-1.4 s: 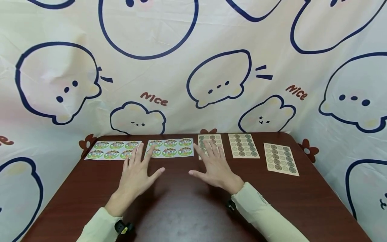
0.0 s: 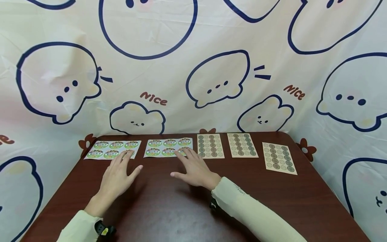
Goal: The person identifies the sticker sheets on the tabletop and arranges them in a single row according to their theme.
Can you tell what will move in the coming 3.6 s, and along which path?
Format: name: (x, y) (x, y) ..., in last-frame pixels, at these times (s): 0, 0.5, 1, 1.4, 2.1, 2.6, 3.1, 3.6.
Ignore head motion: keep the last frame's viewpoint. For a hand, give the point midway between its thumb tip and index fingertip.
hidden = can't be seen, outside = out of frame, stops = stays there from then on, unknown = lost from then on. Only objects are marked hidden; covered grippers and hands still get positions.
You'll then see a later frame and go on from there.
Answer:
white sheet of six round green stickers: (112, 150) (112, 150) (112, 150) (112, 150) (112, 150) (112, 150) (113, 149) (114, 159)
left hand: (133, 159) (127, 159) (119, 160) (114, 160) (102, 157) (95, 157) (94, 162) (93, 169)
right hand: (169, 161) (165, 164) (161, 163) (157, 164) (149, 164) (145, 165) (142, 167) (139, 170)

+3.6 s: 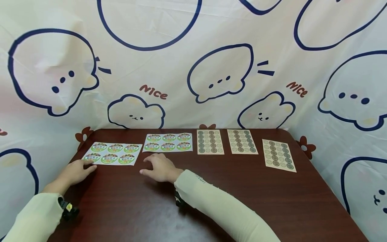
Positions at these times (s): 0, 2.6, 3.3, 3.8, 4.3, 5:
white sheet of six round green stickers: (112, 154) (108, 181) (106, 178) (110, 179) (113, 178) (122, 181)
right hand: (138, 166) (136, 176) (132, 181) (136, 179) (140, 176) (148, 176)

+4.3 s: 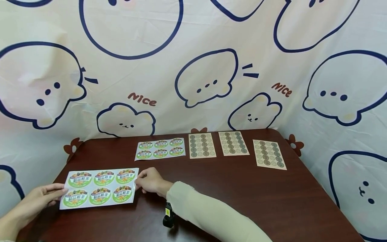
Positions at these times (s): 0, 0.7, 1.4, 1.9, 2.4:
white sheet of six round green stickers: (102, 188) (111, 189) (121, 193) (129, 198) (133, 197)
right hand: (131, 183) (140, 183) (152, 187) (158, 191) (160, 191)

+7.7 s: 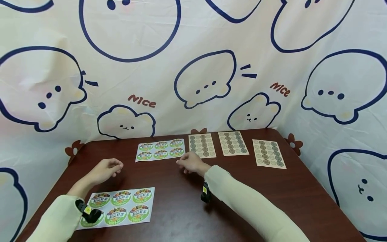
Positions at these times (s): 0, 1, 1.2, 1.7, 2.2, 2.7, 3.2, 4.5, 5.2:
left hand: (118, 166) (130, 157) (129, 156) (133, 154) (134, 153) (133, 157) (132, 160) stops
right hand: (173, 163) (178, 156) (177, 155) (180, 153) (180, 153) (180, 155) (178, 157) stops

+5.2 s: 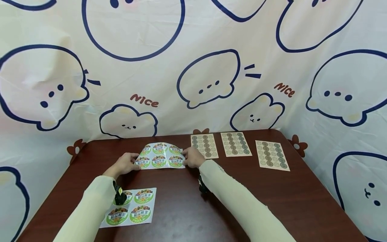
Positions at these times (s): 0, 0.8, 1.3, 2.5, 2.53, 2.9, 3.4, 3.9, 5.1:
white sheet of six round green stickers: (159, 155) (158, 154) (158, 153) (157, 158) (157, 157) (157, 159) (156, 159) (154, 159) (160, 162)
left hand: (136, 161) (136, 161) (135, 161) (127, 159) (127, 159) (127, 159) (126, 160) (124, 161) (127, 164)

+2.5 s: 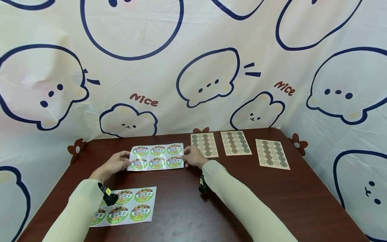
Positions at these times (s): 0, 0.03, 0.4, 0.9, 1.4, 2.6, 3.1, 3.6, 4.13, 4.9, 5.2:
white sheet of six round green stickers: (157, 157) (157, 157) (157, 158) (156, 158) (154, 158) (160, 161) (166, 164) (168, 167) (173, 171) (180, 175) (181, 178)
left hand: (127, 158) (127, 158) (127, 158) (126, 159) (124, 160) (127, 163) (131, 165) (134, 168) (139, 171) (145, 175) (146, 178)
right hand: (178, 156) (178, 156) (178, 155) (178, 155) (177, 155) (185, 157) (191, 159) (194, 163) (200, 168) (206, 171) (207, 174)

